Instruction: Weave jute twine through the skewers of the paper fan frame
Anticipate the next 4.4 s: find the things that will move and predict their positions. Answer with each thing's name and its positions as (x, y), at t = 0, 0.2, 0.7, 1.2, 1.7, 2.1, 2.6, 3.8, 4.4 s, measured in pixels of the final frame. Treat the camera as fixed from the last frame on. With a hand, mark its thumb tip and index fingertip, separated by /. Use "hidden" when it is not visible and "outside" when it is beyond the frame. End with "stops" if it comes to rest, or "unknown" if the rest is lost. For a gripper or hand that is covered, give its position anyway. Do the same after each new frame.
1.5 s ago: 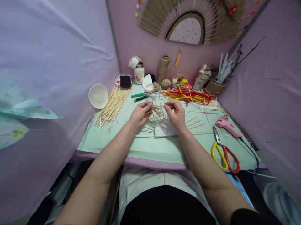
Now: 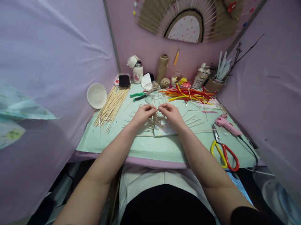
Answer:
length of jute twine: (156, 116) (155, 116) (153, 115) (155, 113) (157, 110) stops
left hand: (158, 110)/(157, 111) (157, 108)/(156, 110) (154, 104)/(151, 104) (155, 105)/(154, 106) (157, 108)/(154, 109) (157, 106)/(154, 109) (157, 107)/(154, 111) (157, 105)/(155, 109) (156, 107)/(154, 111)
right hand: (159, 107)/(160, 108) (157, 109)/(158, 111) (153, 115)/(156, 117) (166, 101)/(162, 113) (162, 106)/(161, 111) (159, 108)/(160, 111) (158, 109)/(160, 110) (167, 100)/(162, 111) (162, 103)/(158, 115)

